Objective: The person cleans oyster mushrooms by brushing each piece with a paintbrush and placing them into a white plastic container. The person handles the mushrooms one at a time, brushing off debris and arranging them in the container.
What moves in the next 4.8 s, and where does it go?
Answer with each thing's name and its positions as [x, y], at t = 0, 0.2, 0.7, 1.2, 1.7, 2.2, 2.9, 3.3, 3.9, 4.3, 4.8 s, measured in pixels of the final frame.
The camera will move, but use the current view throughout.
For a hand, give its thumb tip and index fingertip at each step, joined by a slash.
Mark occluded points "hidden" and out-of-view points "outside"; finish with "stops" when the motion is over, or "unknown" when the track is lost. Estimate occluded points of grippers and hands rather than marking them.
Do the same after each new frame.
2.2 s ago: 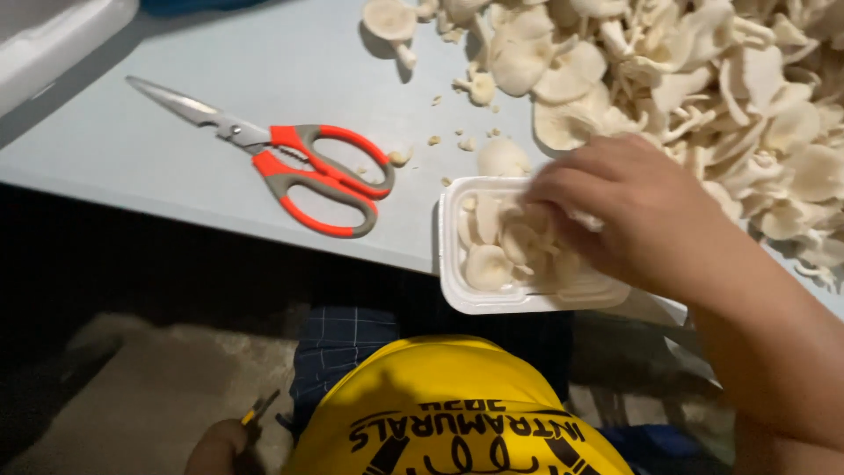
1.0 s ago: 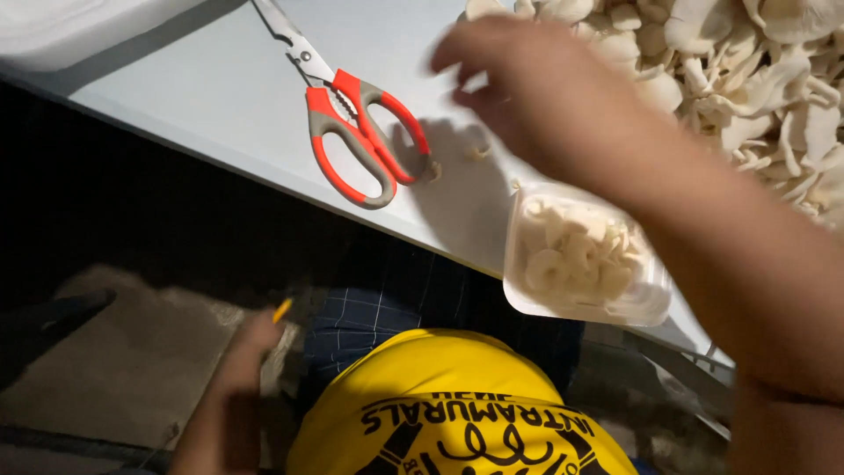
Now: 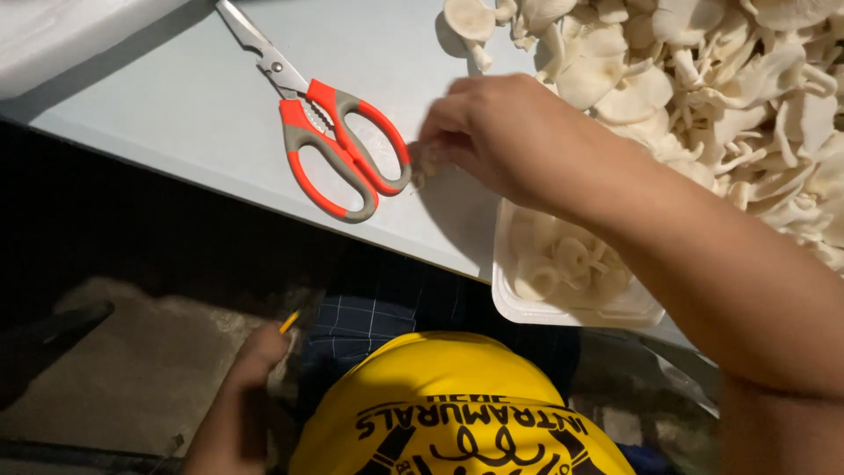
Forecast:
orange and gray scissors: [307, 106] [307, 106] [307, 106] [307, 106] [307, 106] [307, 106] [307, 106] [307, 106] [303, 115] [246, 102] [253, 102]
yellow-handled paintbrush: [290, 321] [298, 313] [279, 341] [296, 329] [283, 341] [286, 344] [283, 348] [292, 336] [282, 348] [280, 350] [243, 305]
left hand: [286, 339]/[282, 338] [294, 325]/[293, 325] [273, 355]/[269, 353] [292, 340]/[289, 341] [279, 356]/[276, 351] [281, 358]/[279, 354] [282, 359]/[279, 360] [287, 350]/[289, 349] [276, 365]/[276, 365] [286, 355]/[276, 354] [240, 329]/[238, 327]
right hand: [435, 152]/[423, 153] [456, 118]/[435, 112] [565, 91]/[554, 75] [556, 111]/[550, 102] [503, 113]/[493, 107] [543, 147]/[549, 147] [540, 86]/[522, 81] [512, 108]/[509, 120] [364, 205]/[315, 198] [281, 208]/[273, 198] [562, 95]/[529, 72]

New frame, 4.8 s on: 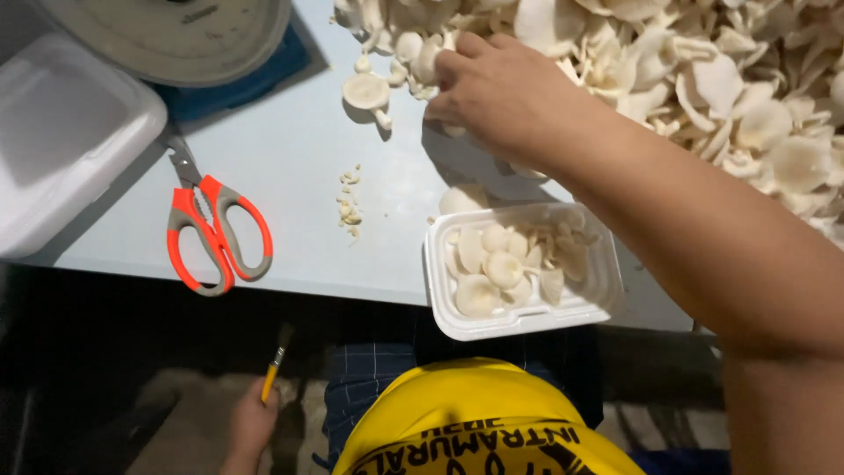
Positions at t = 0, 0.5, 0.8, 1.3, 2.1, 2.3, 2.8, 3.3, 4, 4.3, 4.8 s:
yellow-handled paintbrush: [274, 367] [322, 376] [298, 314] [285, 322] [246, 316] [244, 242] [266, 269] [284, 246] [201, 262] [255, 251] [264, 261]
small oyster mushroom: [451, 125] [404, 156] [349, 224] [322, 241] [578, 270] [578, 266] hidden hidden hidden hidden hidden
round-capped oyster mushroom: [463, 201] [463, 201] [463, 201] [463, 201] [463, 201] [463, 201] [455, 205] [333, 184] [277, 158] [282, 172] [468, 268]
left hand: [274, 390]/[274, 388] [305, 405]/[296, 407] [273, 359]/[257, 375] [253, 366]/[240, 387] [246, 343]/[227, 356] [241, 272]/[222, 291] [254, 298]/[242, 315] [248, 288]/[242, 306] [158, 298]/[158, 337] [191, 282]/[190, 312] [224, 311]/[213, 306]
right hand: [456, 127]/[426, 115] [408, 156]/[409, 149] [359, 220]/[355, 223] [331, 234]/[328, 244] [584, 267]/[576, 260] [577, 261]/[570, 247] [461, 202]/[459, 196] [344, 167]/[355, 172] [316, 137]/[321, 137] [338, 156]/[346, 155] [513, 254]/[505, 232]

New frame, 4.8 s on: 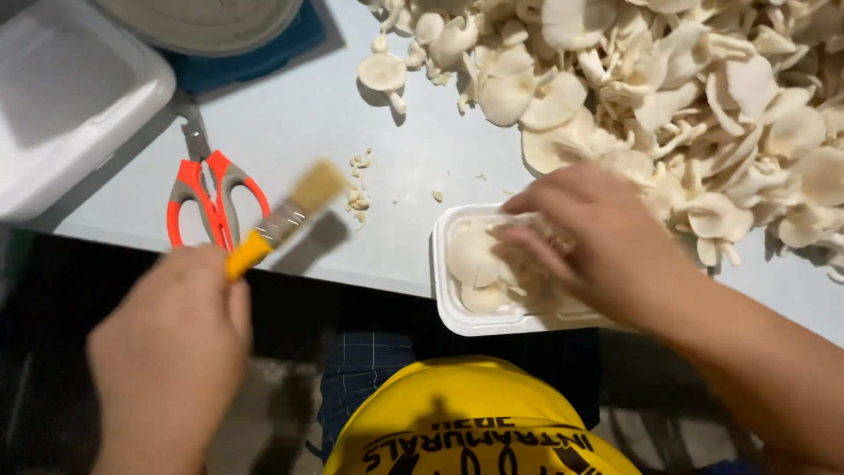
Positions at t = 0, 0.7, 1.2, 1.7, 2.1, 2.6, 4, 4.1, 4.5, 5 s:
yellow-handled paintbrush: [264, 239] [251, 325] [603, 333] [486, 251] [435, 229] [394, 186] [284, 198] [288, 199] [285, 195] [278, 196]
white plastic container of mushrooms: [530, 269] [515, 257] [681, 218] [690, 304] [624, 296] [597, 282] [601, 266] stops
round-capped oyster mushroom: [476, 256] [561, 253] stops
curled oyster mushroom: hidden hidden hidden hidden hidden hidden outside [841, 97] [749, 76] [777, 67]
left hand: [220, 287]/[209, 282] [244, 352]/[232, 353] [536, 356]/[535, 362] [451, 296]/[445, 305] [422, 266]/[393, 281] [390, 218]/[362, 246] [281, 234]/[242, 274] [283, 232]/[245, 267] [280, 229]/[242, 264] [280, 229]/[242, 270]
right hand: [522, 246]/[515, 223] [626, 261]/[629, 259] [819, 272]/[806, 230] [821, 350]/[804, 301] [737, 329]/[726, 288] [686, 330]/[690, 295] outside outside [775, 85]/[773, 82] [787, 76]/[794, 72]

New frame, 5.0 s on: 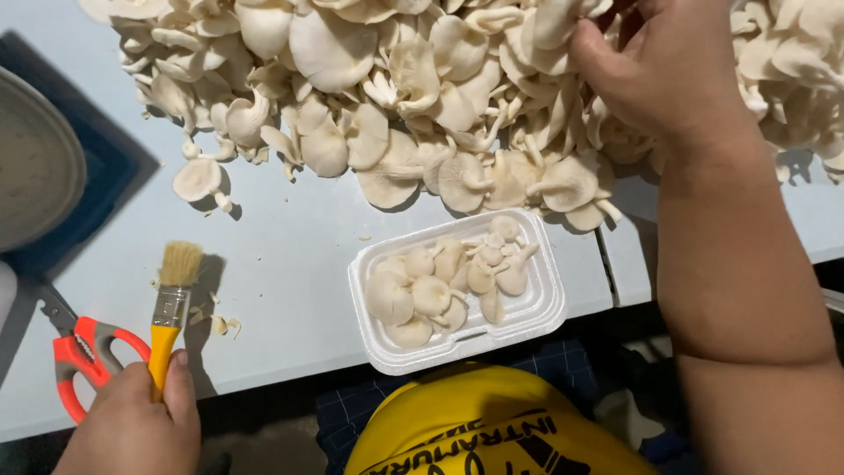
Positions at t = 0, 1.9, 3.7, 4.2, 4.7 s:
yellow-handled paintbrush: [166, 326] [163, 368] [228, 127] [267, 153] [296, 172]
curled oyster mushroom: [559, 18] outside [478, 294] [478, 301] [477, 309]
left hand: [179, 357]/[158, 410] [176, 404]/[160, 436] [195, 210]/[176, 219] unknown
right hand: [573, 23]/[577, 17] outside [523, 338]/[492, 315] [561, 62]/[544, 40] outside

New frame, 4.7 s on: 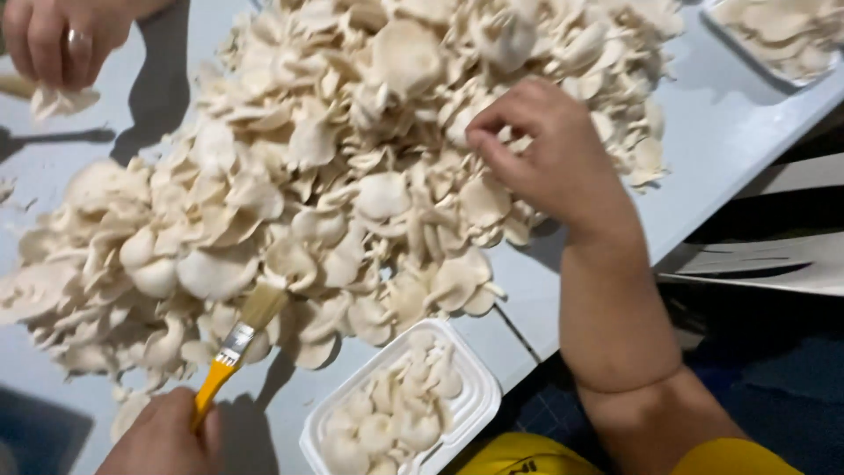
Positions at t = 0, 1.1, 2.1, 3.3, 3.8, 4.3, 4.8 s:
yellow-handled paintbrush: [224, 362] [246, 354] [246, 352] [244, 340] [241, 363] [258, 366] [262, 363]
flat oyster mushroom piece: hidden hidden [447, 169] [366, 415] [374, 429] stops
left hand: [218, 416]/[195, 431] [225, 407]/[209, 426] [226, 411]/[205, 425] [218, 395]/[205, 404] [211, 422]/[195, 442] [226, 421]/[209, 442] [232, 420]/[214, 435]
right hand: [464, 137]/[476, 143] [429, 136]/[432, 122] [437, 177]/[444, 169] [369, 418]/[370, 411] [385, 395]/[389, 385] [372, 179]/[364, 175] [374, 170]/[367, 168]

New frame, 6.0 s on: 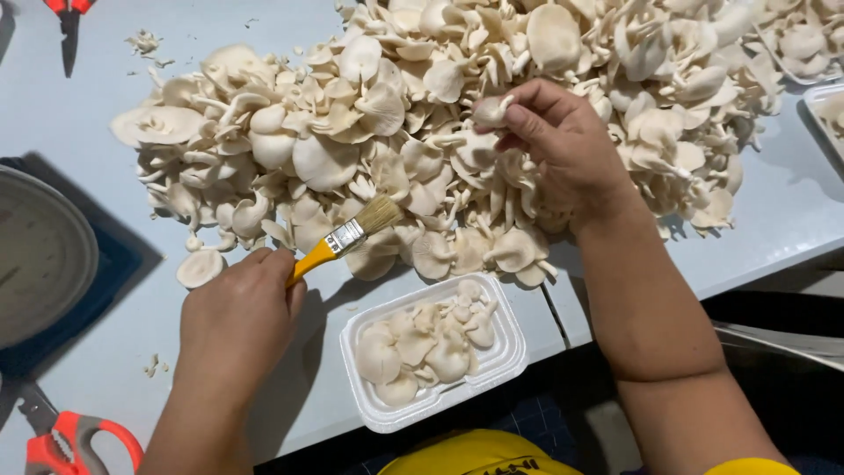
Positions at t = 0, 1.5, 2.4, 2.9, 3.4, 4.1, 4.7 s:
yellow-handled paintbrush: [328, 247] [321, 255] [179, 459] [199, 449] [189, 442] [179, 427] [178, 446]
small thin-stemmed oyster mushroom: [492, 111] [441, 164] [225, 380] [256, 352] [259, 390] [488, 336] [490, 353]
left hand: [295, 285]/[281, 294] [289, 294]/[273, 302] outside outside outside outside outside
right hand: [506, 114]/[502, 116] [451, 186]/[450, 176] [235, 396]/[215, 398] [255, 372]/[250, 369] [266, 409]/[260, 403] [494, 373]/[500, 342] [507, 344]/[493, 324]

